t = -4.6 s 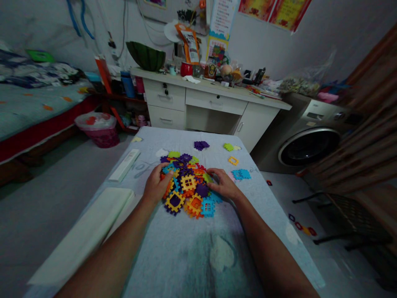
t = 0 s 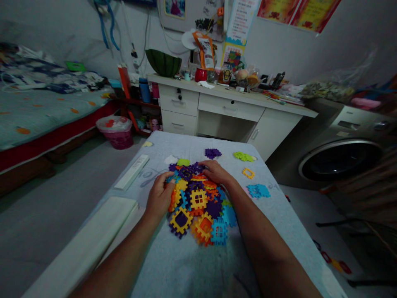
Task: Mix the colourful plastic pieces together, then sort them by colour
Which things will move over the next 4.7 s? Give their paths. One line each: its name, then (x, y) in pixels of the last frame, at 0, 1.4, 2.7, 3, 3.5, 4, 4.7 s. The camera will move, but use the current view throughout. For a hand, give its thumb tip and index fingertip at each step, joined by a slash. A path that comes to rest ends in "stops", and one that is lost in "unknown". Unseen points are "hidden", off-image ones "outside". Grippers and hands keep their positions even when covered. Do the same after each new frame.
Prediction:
purple plastic tile: (197, 168) (218, 155) hidden hidden hidden hidden hidden
purple plastic tile: hidden (187, 172) (212, 154) (225, 151) (220, 155) hidden hidden
purple plastic tile: hidden hidden hidden hidden hidden (188, 170) (210, 153)
right hand: (204, 172)/(198, 167) (224, 162)/(221, 157) (219, 156)/(217, 154) (230, 156)/(228, 154) (224, 160)/(221, 154) (193, 175)/(191, 165) (213, 159)/(215, 155)

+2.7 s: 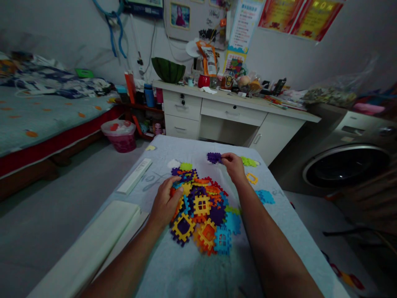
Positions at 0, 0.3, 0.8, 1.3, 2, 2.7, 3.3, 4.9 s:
purple plastic tile: (215, 158) (228, 156) (222, 160) hidden hidden hidden hidden hidden
purple plastic tile: hidden hidden hidden (190, 175) (213, 157) (222, 158) hidden hidden
left hand: (181, 187)/(181, 179) (181, 188)/(181, 179) (181, 188)/(179, 178) (180, 188)/(181, 176) (177, 189)/(182, 180) (174, 192)/(180, 181) (174, 188)/(176, 178) (176, 188)/(178, 179)
right hand: (222, 160)/(220, 158) (233, 160)/(231, 158) (226, 165)/(224, 159) (196, 179)/(193, 170) (216, 163)/(217, 160) (225, 163)/(224, 158) (210, 173)/(207, 171) (219, 169)/(220, 165)

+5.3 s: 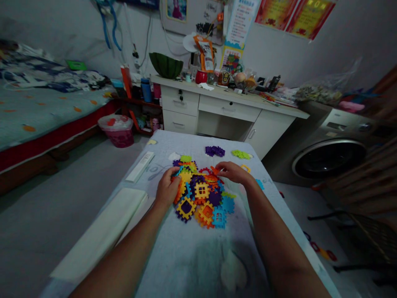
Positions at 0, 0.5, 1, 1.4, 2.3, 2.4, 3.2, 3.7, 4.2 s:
orange triangle piece: (216, 171) (250, 186) (255, 202) (258, 203) (262, 205) stops
light blue square tile: (228, 204) (228, 204) (228, 204) (228, 204) (252, 185) stops
lime green window tile: hidden (230, 197) (230, 197) (230, 197) (230, 197) (230, 197) (229, 198) (231, 196) (244, 175)
right hand: (217, 174)/(215, 172) (253, 190)/(246, 184) (257, 208)/(253, 200) (260, 207)/(256, 201) (254, 192)/(251, 181) (257, 188)/(253, 178) (230, 200)/(229, 191) (233, 198)/(229, 196) (246, 174)/(247, 172)

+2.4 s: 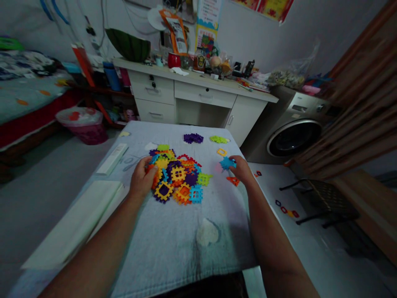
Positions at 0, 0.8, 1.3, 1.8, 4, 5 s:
lime green window tile: (204, 179) (204, 178) (205, 175) (217, 157) hidden hidden
lime green triangle piece: hidden hidden hidden (205, 177) (210, 162) (221, 139)
right hand: (230, 167)/(227, 159) (206, 180)/(205, 173) (208, 178)/(205, 176) (220, 155)/(221, 154) (217, 164)/(216, 165) (222, 139)/(223, 136)

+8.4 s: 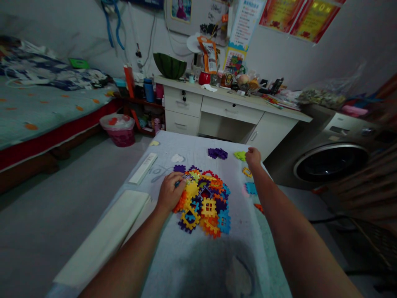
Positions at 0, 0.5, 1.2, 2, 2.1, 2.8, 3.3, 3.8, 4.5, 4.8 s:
purple plastic tile: hidden (194, 168) (214, 153) (214, 153) (214, 153) hidden hidden hidden hidden hidden
purple solid square tile: (179, 169) (179, 169) (179, 169) (179, 169) (179, 169) (179, 169) (179, 170) (191, 162) (202, 165) (203, 167)
left hand: (185, 180)/(185, 184) (180, 177)/(182, 174) (182, 177)/(184, 175) (182, 178)/(184, 176) (182, 178)/(184, 177) (176, 176)/(174, 168) (177, 177)/(175, 168) stops
right hand: (246, 153)/(245, 148) (198, 168)/(192, 165) (219, 155)/(218, 152) (217, 158)/(213, 154) (218, 158)/(213, 155) (191, 170)/(185, 167) (187, 172)/(181, 171) (202, 163)/(195, 161) (204, 167)/(203, 160) (211, 163)/(209, 162)

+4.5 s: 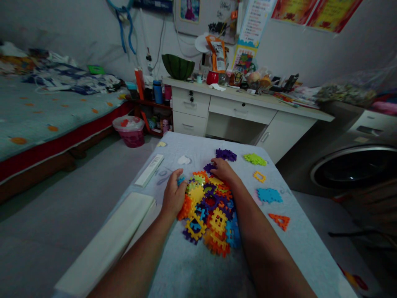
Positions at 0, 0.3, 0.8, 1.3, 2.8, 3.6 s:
purple solid square tile: (210, 168) (210, 170) (214, 166) (226, 155) hidden hidden
orange plastic tile: (200, 175) (200, 175) (200, 175) (200, 175) (198, 175) (234, 171)
right hand: (212, 170)/(210, 162) (218, 166)/(216, 165) (217, 165)/(216, 164) (232, 157)/(230, 152) (205, 175)/(201, 174) (240, 171)/(238, 170)

